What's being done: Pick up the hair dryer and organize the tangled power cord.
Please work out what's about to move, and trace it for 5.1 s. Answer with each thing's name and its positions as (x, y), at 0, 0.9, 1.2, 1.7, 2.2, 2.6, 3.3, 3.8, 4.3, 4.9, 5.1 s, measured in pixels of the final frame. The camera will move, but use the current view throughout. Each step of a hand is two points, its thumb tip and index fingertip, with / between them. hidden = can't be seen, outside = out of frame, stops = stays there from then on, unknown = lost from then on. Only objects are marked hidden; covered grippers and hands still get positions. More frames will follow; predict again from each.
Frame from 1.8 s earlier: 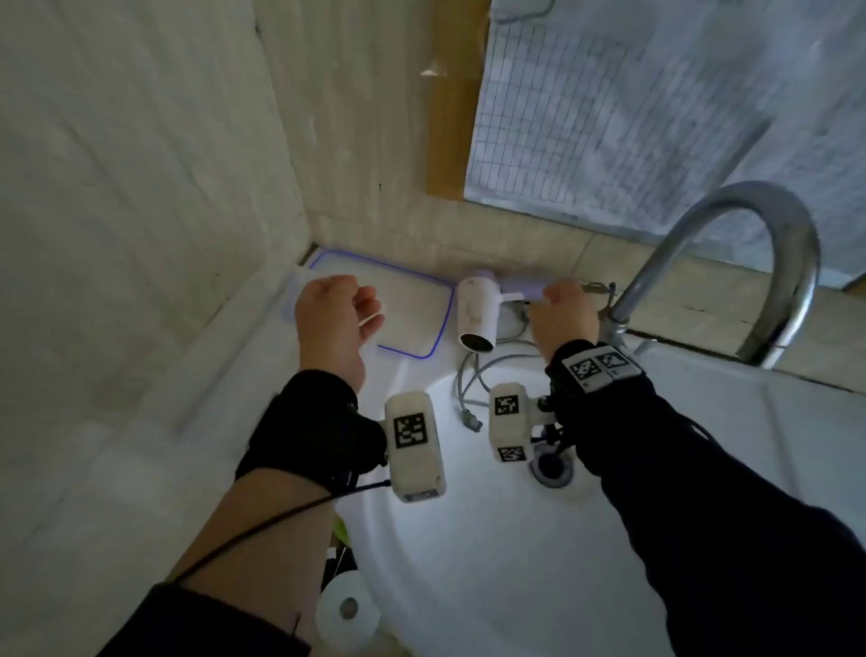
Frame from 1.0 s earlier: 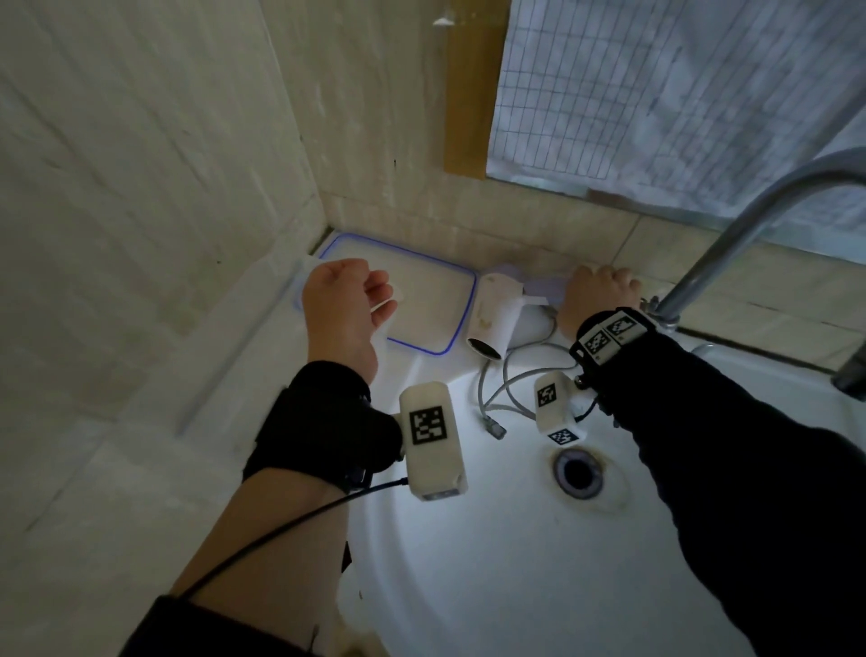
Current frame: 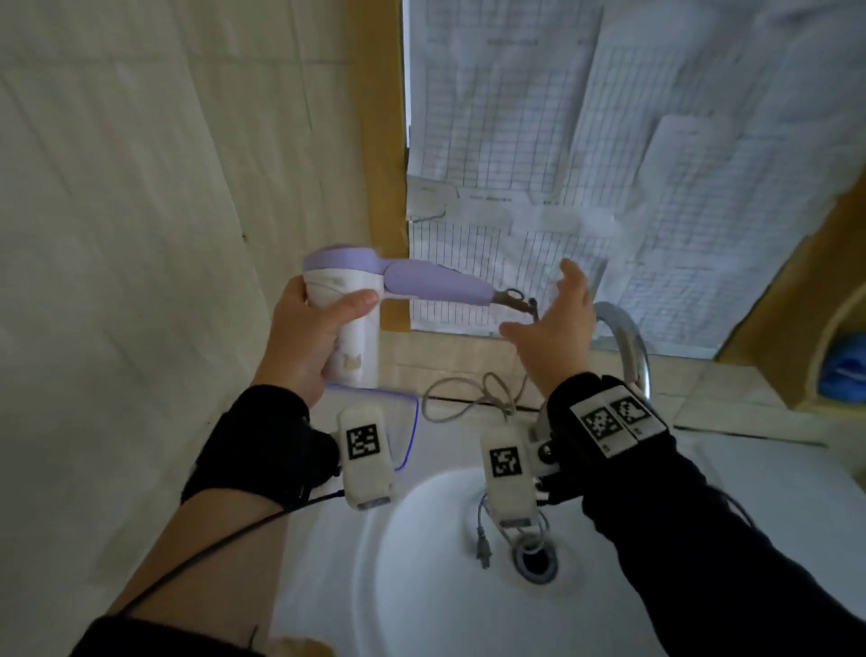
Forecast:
white and purple hair dryer with cord: (372, 287) (361, 321) (362, 331) (366, 296) (413, 251) (483, 139) (404, 250) (409, 344) (447, 320) (421, 213) (409, 229)
left hand: (378, 293)/(350, 279) (364, 331)/(336, 280) (356, 346)/(347, 301) (371, 311)/(344, 257) (427, 278)/(390, 179) (447, 321)/(456, 308) (402, 313)/(395, 314) (361, 299)/(360, 309) (387, 300)/(371, 293) (385, 339)/(394, 365) (384, 331)/(378, 343)
right hand: (499, 323)/(556, 263) (469, 323)/(457, 332) (471, 296)/(486, 317) (462, 334)/(449, 308) (426, 299)/(439, 289) (464, 201)/(472, 196) (453, 291)/(437, 255) (465, 353)/(440, 322) (476, 309)/(497, 298) (471, 252)/(467, 252) (467, 266)/(462, 269)

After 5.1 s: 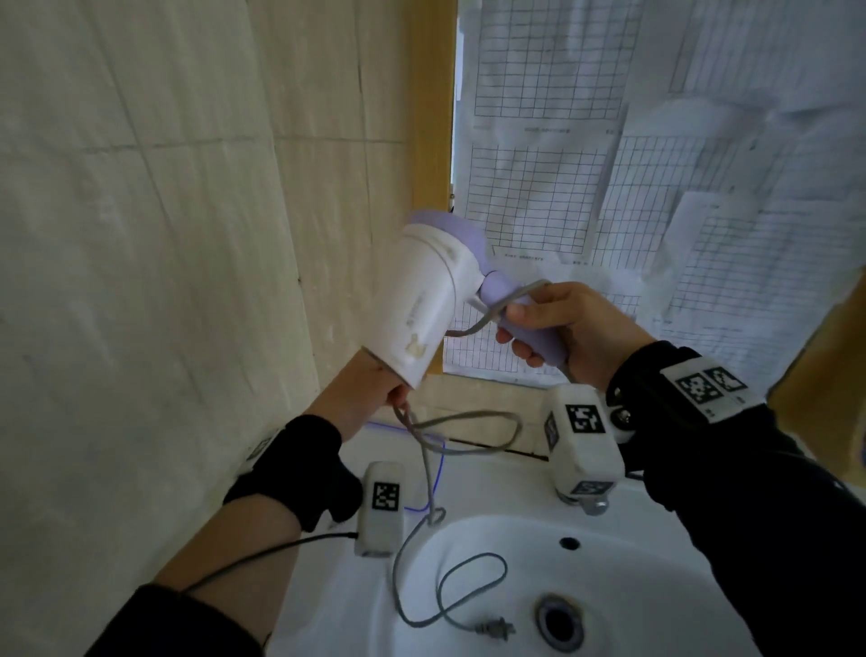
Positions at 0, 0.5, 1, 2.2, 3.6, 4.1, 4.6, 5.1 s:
white and purple hair dryer with cord: (453, 284) (448, 391) (462, 370) (540, 273) (507, 262) (503, 322) (498, 364) (513, 227)
left hand: (422, 372)/(417, 383) (413, 316)/(399, 348) (445, 314)/(436, 335) (385, 345)/(397, 337) (494, 403)/(506, 408) (440, 339)/(466, 346) (493, 266)/(471, 280) (580, 292)/(592, 305)
right hand: (502, 317)/(498, 320) (502, 386)/(498, 379) (487, 358)/(507, 354) (609, 301)/(571, 300) (554, 307)/(552, 312) (574, 350)/(551, 351) (541, 342)/(553, 345) (565, 253)/(564, 263)

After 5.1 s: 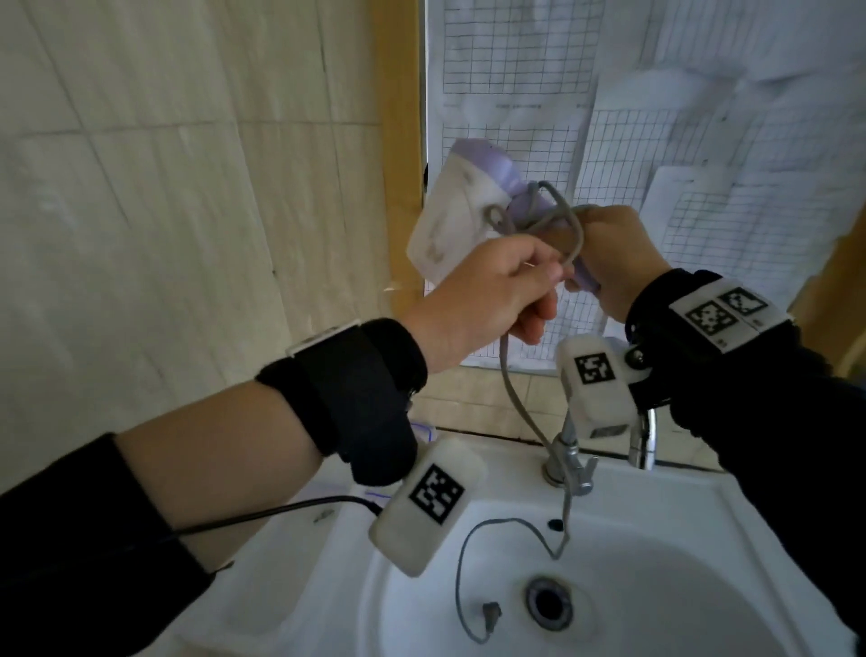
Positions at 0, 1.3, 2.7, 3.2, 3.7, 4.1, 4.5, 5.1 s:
white and purple hair dryer with cord: (484, 206) (475, 435) (481, 507) (464, 469) (451, 409) (454, 398) (450, 452) (453, 537)
left hand: (551, 269)/(564, 282) (472, 387)/(468, 396) (458, 429)/(442, 434) (473, 399)/(457, 416) (506, 465)/(507, 490) (499, 483)/(501, 513) (417, 483)/(433, 507) (433, 452)/(413, 455)
right hand: (538, 231)/(537, 241) (515, 410)/(534, 418) (544, 491)/(546, 481) (512, 455)/(528, 460) (496, 426)/(501, 437) (502, 424)/(499, 428) (517, 464)/(516, 472) (500, 497)/(513, 511)

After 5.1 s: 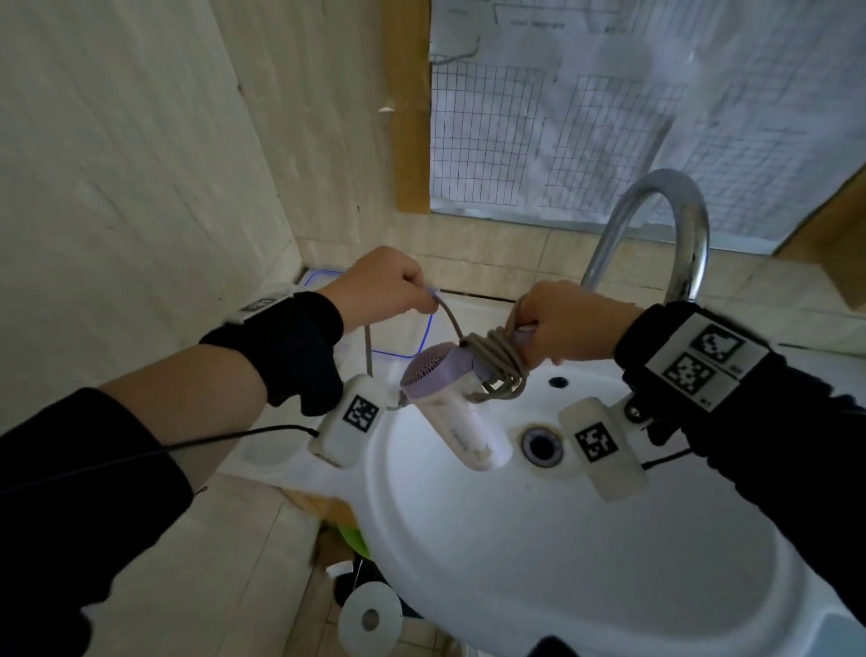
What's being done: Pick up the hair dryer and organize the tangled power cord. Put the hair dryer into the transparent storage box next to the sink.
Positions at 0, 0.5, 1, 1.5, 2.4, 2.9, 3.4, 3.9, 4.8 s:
white and purple hair dryer with cord: (460, 386) (467, 278) (459, 251) (449, 389) (469, 268) (471, 270) (343, 268) (295, 298) (304, 337)
left hand: (439, 304)/(418, 304) (497, 303)/(507, 330) (482, 341)/(486, 362) (441, 326)/(435, 328) (468, 300)/(491, 294) (483, 313)/(467, 303) (384, 317)/(366, 336) (305, 346)/(301, 342) (293, 378)/(288, 370)
right hand: (512, 349)/(525, 363) (511, 299)/(513, 319) (524, 287)/(508, 290) (516, 359)/(525, 366) (499, 306)/(495, 314) (486, 284)/(489, 315) (362, 281)/(336, 291) (293, 315)/(272, 330) (262, 367)/(264, 358)

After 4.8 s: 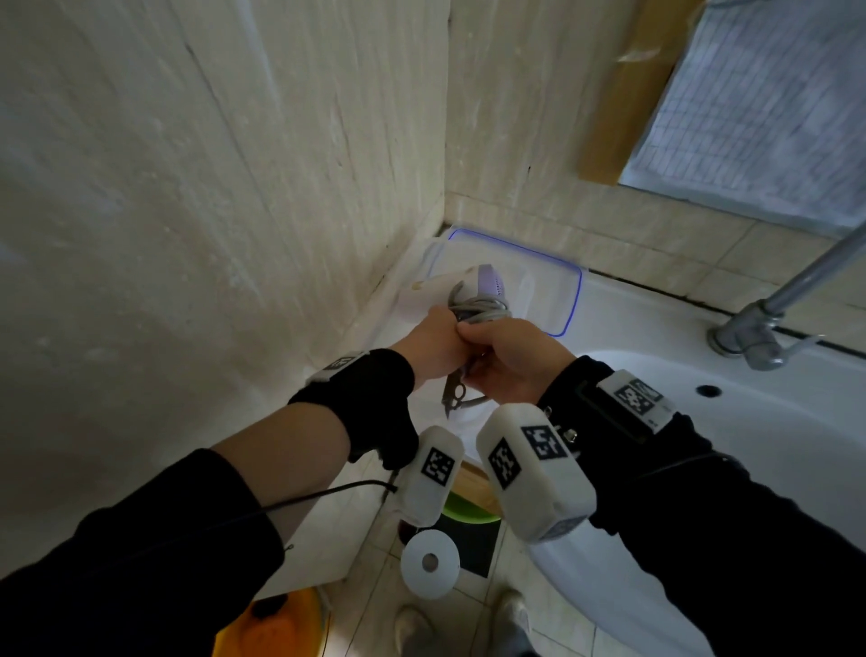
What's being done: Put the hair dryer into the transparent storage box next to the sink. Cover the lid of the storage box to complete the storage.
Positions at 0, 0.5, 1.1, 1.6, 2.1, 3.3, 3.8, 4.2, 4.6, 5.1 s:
white and purple hair dryer with cord: (465, 298) (446, 314) (429, 319) (449, 339) stops
clear lid with blue rim: (514, 278) (514, 278) (514, 278) (514, 278) (514, 278) (537, 251) (576, 198) (537, 192) (532, 231) (548, 263)
left hand: (469, 340)/(473, 333) (475, 351)/(455, 359) (448, 339)/(416, 326) (434, 319)/(432, 312) (496, 199)/(501, 198) (465, 242)/(448, 243) (471, 179)/(484, 190) (459, 183)/(450, 195) (436, 233)/(432, 223) (452, 293)/(454, 294)
right hand: (456, 326)/(445, 315) (477, 321)/(472, 325) (437, 320)/(439, 314) (455, 294)/(455, 295) (606, 261)/(604, 268) (583, 278)/(574, 281) (618, 263)/(604, 251) (602, 245)/(605, 226) (596, 234)/(597, 233) (589, 249)/(581, 234)

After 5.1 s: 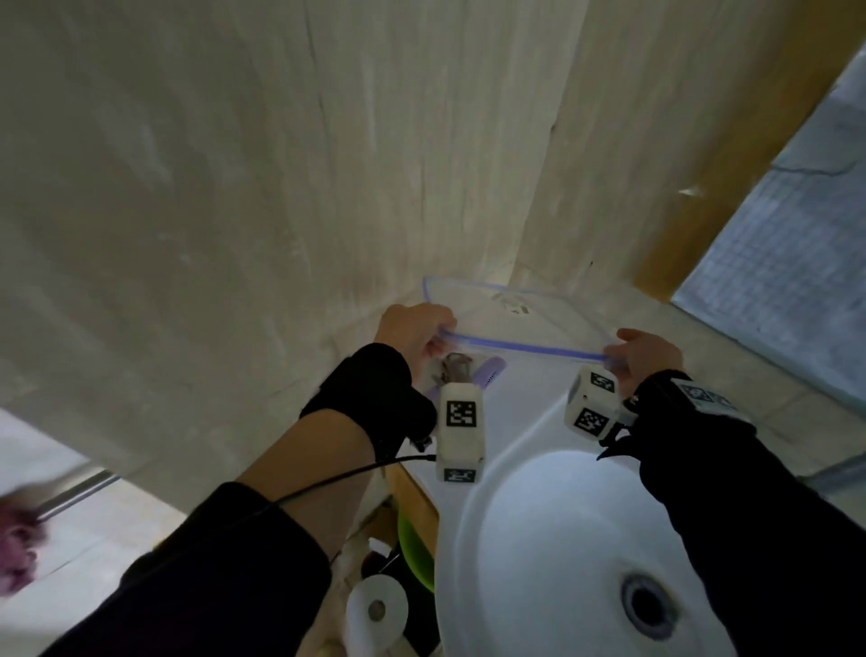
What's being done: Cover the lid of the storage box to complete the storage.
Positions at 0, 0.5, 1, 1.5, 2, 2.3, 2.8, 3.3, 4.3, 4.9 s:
clear lid with blue rim: (517, 320) (466, 345) (440, 352) (442, 350) (437, 349) (435, 351) (441, 347) (441, 344) stops
left hand: (453, 328)/(452, 328) (412, 382)/(407, 404) (406, 407)/(396, 423) (399, 395)/(400, 416) (395, 389)/(387, 386) (394, 392)/(385, 395) (398, 381)/(398, 403) (412, 399)/(407, 396) (361, 330)/(364, 345) (348, 317)/(359, 337)
right hand: (610, 348)/(614, 335) (563, 343)/(558, 318) (526, 333)/(526, 310) (514, 326)/(517, 316) (498, 312)/(506, 311) (502, 319)/(505, 310) (505, 315)/(517, 334) (517, 324)/(522, 330) (493, 284)/(487, 278) (508, 284)/(513, 280)

